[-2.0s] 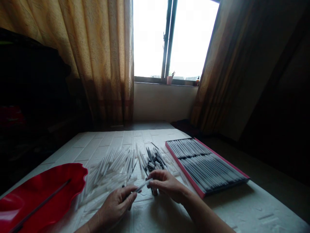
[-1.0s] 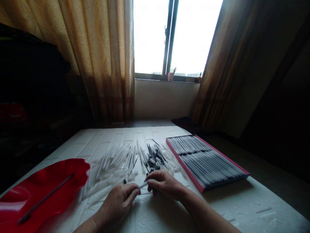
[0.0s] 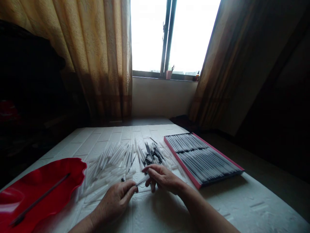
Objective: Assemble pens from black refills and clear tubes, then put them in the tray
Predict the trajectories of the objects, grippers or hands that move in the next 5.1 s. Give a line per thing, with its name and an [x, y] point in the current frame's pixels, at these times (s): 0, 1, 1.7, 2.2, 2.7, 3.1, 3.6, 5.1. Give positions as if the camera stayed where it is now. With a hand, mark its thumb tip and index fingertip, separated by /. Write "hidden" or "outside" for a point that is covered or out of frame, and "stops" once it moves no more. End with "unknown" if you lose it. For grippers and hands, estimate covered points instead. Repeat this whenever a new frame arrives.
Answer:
clear pen with black refill: [139, 183] [143, 193] [138, 176] [130, 191] [130, 184] [133, 186] [145, 181] [200, 143]
left hand: [136, 188]/[136, 197] [141, 200]/[142, 208] [138, 181]/[140, 187] [131, 176]/[133, 177] [120, 163]/[129, 168] [124, 164]/[129, 171] [131, 172]/[135, 174] unknown

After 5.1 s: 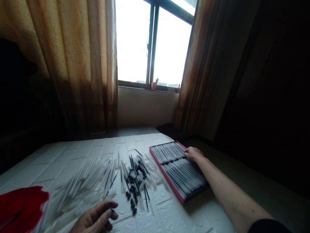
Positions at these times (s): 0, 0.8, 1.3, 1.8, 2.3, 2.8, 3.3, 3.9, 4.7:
clear pen tube: hidden hidden hidden [124, 182] [111, 192] [115, 199] [104, 199] [105, 200] [109, 200]
black pen refill: hidden hidden hidden hidden hidden hidden hidden [129, 173] [139, 166]
right hand: [184, 153]/[185, 151] [166, 149]/[165, 150] [122, 180]/[125, 184] [125, 186]/[127, 186] [123, 197]/[122, 201] [123, 187]/[122, 188] [129, 184]/[128, 188] [129, 182]/[128, 184] [144, 160]/[140, 163]

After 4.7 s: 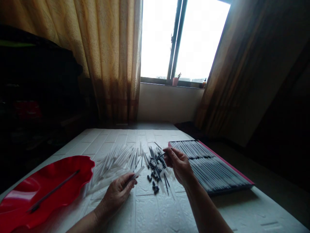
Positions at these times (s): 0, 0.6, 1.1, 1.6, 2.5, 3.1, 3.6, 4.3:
black pen refill: [163, 153] [153, 161] [142, 170] [135, 175] hidden hidden hidden hidden
small black end plug: hidden hidden hidden [151, 175] [146, 168] [145, 168] [147, 173] [147, 171]
right hand: [168, 148]/[163, 151] [158, 154]/[154, 158] [145, 168]/[141, 166] [148, 176]/[147, 176] [144, 167]/[143, 166] [145, 169]/[142, 168] [146, 169]/[151, 179] [148, 172]/[148, 174]

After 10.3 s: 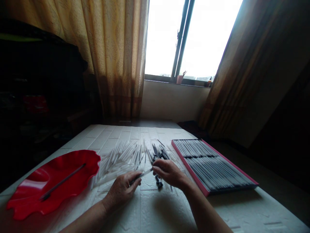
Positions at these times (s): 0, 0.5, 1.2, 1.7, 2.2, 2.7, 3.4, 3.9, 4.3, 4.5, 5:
clear pen tube: [141, 175] [142, 175] [141, 176] [142, 175] [141, 176] [140, 170] [137, 171] [137, 173] stops
small black end plug: [153, 168] [152, 168] [152, 168] [152, 169] [152, 170] [154, 175] hidden hidden hidden hidden hidden
clear pen cap: hidden hidden hidden hidden hidden hidden hidden hidden [161, 159] [158, 158] [153, 166]
left hand: [139, 180]/[144, 178] [140, 179]/[145, 176] [140, 179]/[145, 177] [140, 180]/[144, 176] [140, 180]/[144, 175] [137, 169]/[137, 168] [139, 169]/[136, 179] [140, 171]/[139, 180] [141, 173]/[139, 180] [142, 173]/[142, 180] [141, 176]/[142, 181]
right hand: [153, 168]/[153, 172] [153, 170]/[152, 172] [153, 169]/[153, 173] [152, 169]/[150, 169] [152, 170]/[152, 172] [155, 180]/[154, 176] [166, 155]/[164, 155] [159, 161]/[158, 158] [160, 161]/[157, 159] [160, 159]/[158, 157] [155, 166]/[152, 165]

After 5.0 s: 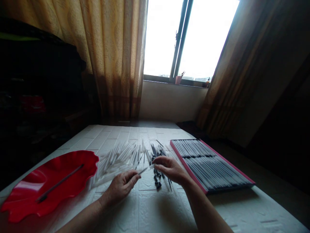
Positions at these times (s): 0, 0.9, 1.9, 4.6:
clear pen cap: [152, 166] [147, 172] [147, 167] hidden
right hand: [153, 167]/[151, 165] [148, 171]/[150, 176] [146, 164]/[149, 170] unknown

